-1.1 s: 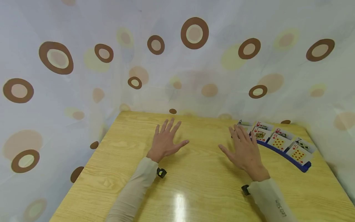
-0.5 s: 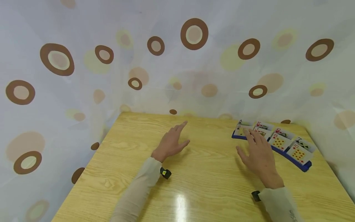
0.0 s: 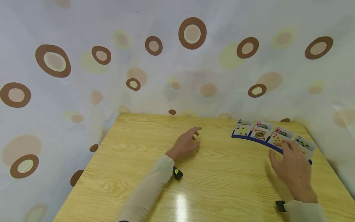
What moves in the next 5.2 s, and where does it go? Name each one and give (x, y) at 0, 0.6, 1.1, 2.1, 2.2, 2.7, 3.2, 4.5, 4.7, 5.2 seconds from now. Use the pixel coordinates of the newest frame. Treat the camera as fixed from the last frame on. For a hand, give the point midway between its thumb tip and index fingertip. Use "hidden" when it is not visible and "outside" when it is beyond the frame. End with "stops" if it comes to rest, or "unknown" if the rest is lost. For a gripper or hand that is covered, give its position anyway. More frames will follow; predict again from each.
curved blue card holder: (271, 146) (271, 146) (271, 146) (271, 146) (271, 146) (271, 146) (264, 149) (228, 145) (221, 145) (213, 144)
ten of diamonds card: (302, 152) (302, 152) (302, 152) (302, 152) (302, 152) (299, 153) (292, 155) (252, 146) (246, 146) (237, 145)
eight of diamonds card: (278, 141) (278, 141) (278, 141) (278, 141) (278, 141) (279, 141) (271, 144) (233, 140) (228, 139) (219, 139)
jack of hearts card: (260, 134) (260, 134) (260, 134) (260, 134) (260, 134) (260, 134) (252, 137) (216, 137) (211, 138) (203, 138)
two of spades card: (242, 131) (242, 131) (242, 131) (242, 131) (242, 131) (243, 130) (235, 135) (201, 139) (196, 139) (188, 140)
seven of clubs card: (304, 144) (304, 144) (304, 144) (304, 144) (304, 144) (304, 144) (298, 146) (254, 138) (248, 137) (239, 137)
left hand: (204, 135) (220, 135) (225, 134) (236, 139) (234, 138) (235, 139) (228, 139) (198, 144) (193, 144) (185, 145)
right hand: (273, 147) (298, 164) (305, 169) (305, 167) (305, 167) (304, 167) (301, 167) (262, 158) (256, 157) (247, 153)

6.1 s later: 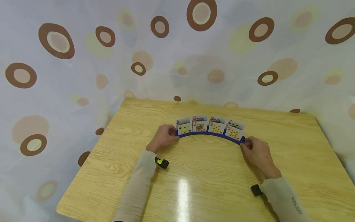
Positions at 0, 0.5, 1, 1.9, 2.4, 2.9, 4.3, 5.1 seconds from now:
ten of diamonds card: (234, 134) (233, 134) (233, 135) (214, 156) (213, 158) stops
eight of diamonds card: (216, 128) (216, 129) (216, 129) (216, 129) (216, 129) (216, 129) (216, 132) (228, 150)
right hand: (244, 142) (247, 136) (244, 136) (225, 152) (225, 153) (224, 151) (227, 130) (238, 140)

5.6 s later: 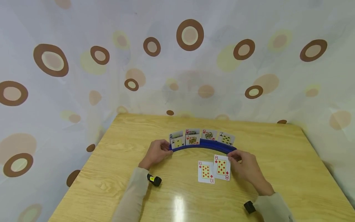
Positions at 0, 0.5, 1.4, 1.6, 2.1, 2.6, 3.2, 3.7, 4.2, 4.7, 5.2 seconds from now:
jack of hearts card: (192, 140) (192, 140) (192, 140) (192, 140) (192, 140) (192, 140) (193, 139) (193, 140) (200, 142) (209, 144) (224, 150)
right hand: (231, 156) (231, 161) (229, 157) (226, 152) (216, 146) (206, 135) (202, 134) (204, 137) (212, 141) (223, 144) (237, 148)

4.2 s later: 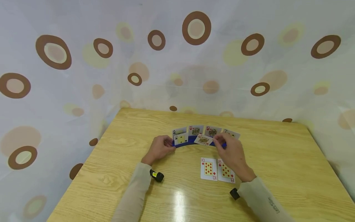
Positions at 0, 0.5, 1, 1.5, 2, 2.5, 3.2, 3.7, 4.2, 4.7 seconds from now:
jack of hearts card: (204, 140) (213, 142) (229, 149) (239, 155) (249, 162) (246, 172) stops
right hand: (216, 138) (227, 142) (241, 146) (249, 148) (258, 151) (253, 162) (252, 161) (245, 154) (221, 144) (201, 139)

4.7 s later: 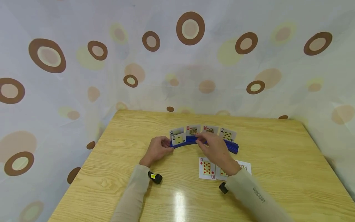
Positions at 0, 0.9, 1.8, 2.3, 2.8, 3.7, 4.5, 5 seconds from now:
two of spades card: (179, 139) (178, 139) (179, 140) (184, 139) (199, 148) (229, 157) (251, 168) (261, 175)
right hand: (199, 138) (189, 134) (191, 135) (197, 136) (210, 140) (241, 147) (260, 155) (269, 162)

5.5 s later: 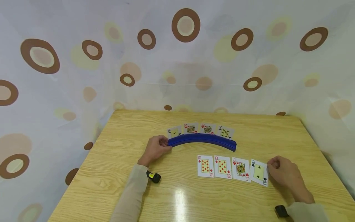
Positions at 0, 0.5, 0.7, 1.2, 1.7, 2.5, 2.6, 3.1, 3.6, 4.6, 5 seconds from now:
seven of clubs card: (225, 133) (225, 133) (225, 133) (225, 133) (225, 133) (225, 133) (226, 133) (226, 133) (228, 136) (216, 165) (211, 186)
right hand: (269, 162) (264, 162) (263, 163) (259, 154) (245, 138) (237, 134) (237, 134) (236, 133) (239, 135) (226, 160) (220, 178)

